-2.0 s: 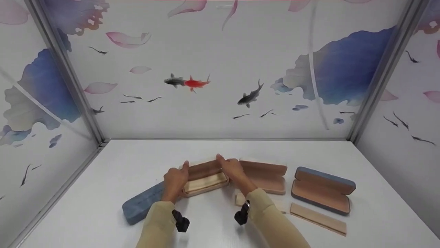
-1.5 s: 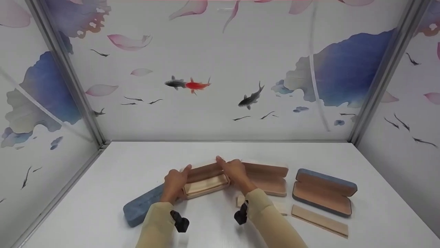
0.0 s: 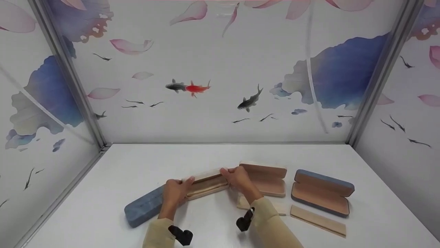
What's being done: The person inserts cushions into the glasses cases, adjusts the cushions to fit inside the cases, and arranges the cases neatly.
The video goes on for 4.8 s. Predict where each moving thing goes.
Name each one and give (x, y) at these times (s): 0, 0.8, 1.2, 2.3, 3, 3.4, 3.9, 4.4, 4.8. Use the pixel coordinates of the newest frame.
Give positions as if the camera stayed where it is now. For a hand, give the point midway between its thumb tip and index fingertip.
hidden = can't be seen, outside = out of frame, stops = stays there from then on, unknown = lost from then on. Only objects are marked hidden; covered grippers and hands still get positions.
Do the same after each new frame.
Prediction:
left hand: (193, 181) (191, 181) (191, 183) (194, 186) (193, 189) (194, 189) (190, 181) (192, 175) (199, 169)
right hand: (228, 174) (226, 177) (227, 178) (226, 177) (228, 177) (228, 178) (229, 173) (232, 166) (241, 159)

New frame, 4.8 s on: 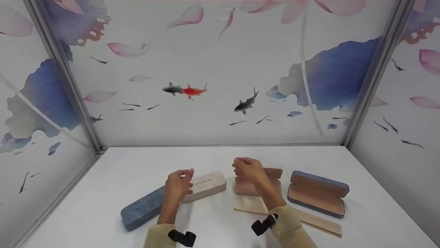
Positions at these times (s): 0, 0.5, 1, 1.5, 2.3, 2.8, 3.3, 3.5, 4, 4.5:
cream cloth cushion: (251, 205) (251, 205) (251, 205) (251, 205) (251, 205) (251, 205) (258, 207) (258, 208) (258, 203) (258, 192)
left hand: (196, 171) (217, 165) (236, 170) (246, 179) (241, 190) (244, 195) (243, 202) (243, 203) (244, 197) (242, 189)
right hand: (238, 161) (256, 160) (278, 171) (282, 180) (276, 197) (277, 201) (275, 205) (275, 207) (276, 202) (277, 192)

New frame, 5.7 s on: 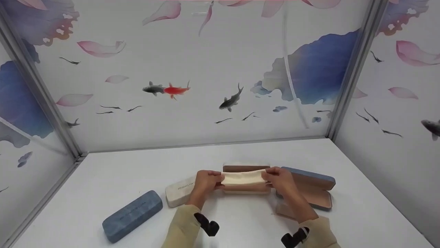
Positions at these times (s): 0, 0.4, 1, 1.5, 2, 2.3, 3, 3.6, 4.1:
left hand: (227, 176) (227, 176) (229, 177) (228, 178) (228, 177) (228, 178) (228, 178) (225, 174) (230, 165)
right hand: (266, 173) (268, 172) (269, 175) (268, 178) (269, 179) (270, 180) (270, 179) (272, 171) (270, 165)

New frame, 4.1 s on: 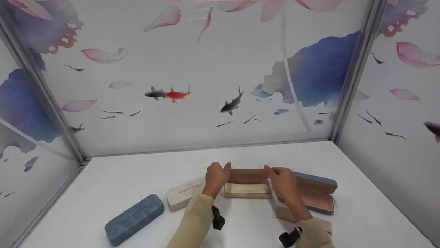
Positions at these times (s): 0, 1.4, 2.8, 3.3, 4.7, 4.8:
left hand: (231, 169) (233, 170) (231, 174) (233, 177) (231, 181) (231, 181)
right hand: (271, 168) (271, 171) (269, 176) (271, 176) (270, 182) (270, 183)

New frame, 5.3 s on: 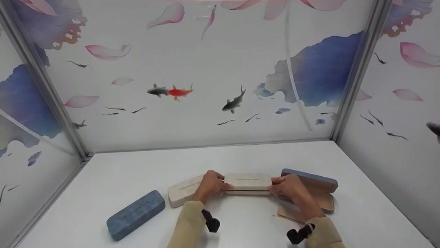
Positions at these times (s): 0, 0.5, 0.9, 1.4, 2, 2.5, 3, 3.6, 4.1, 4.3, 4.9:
tan cloth cushion: (290, 213) (290, 213) (290, 213) (290, 213) (290, 213) (290, 213) (290, 213) (290, 213) (311, 222) (310, 222) (311, 219)
left hand: (231, 183) (231, 183) (232, 183) (232, 172) (249, 170) (270, 178) (281, 191) (285, 201) (284, 206) stops
right hand: (271, 185) (272, 187) (273, 182) (272, 172) (295, 175) (316, 193) (323, 206) (328, 216) (327, 220) (328, 222) (331, 219)

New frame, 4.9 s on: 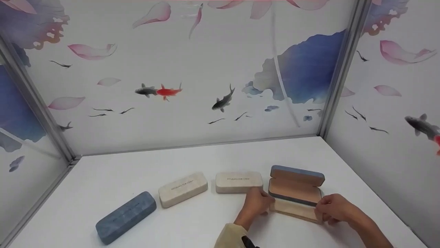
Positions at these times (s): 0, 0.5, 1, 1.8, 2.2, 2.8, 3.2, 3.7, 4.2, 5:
tan cloth cushion: (296, 210) (295, 199) (293, 190) (294, 183) (295, 185) (295, 189) stops
left hand: (274, 201) (275, 189) (274, 181) (273, 177) (275, 177) (274, 179) (274, 180) (274, 175) (282, 163) (279, 167)
right hand: (319, 211) (315, 197) (314, 192) (316, 184) (317, 186) (317, 189) (317, 190) (323, 185) (326, 173) (322, 177)

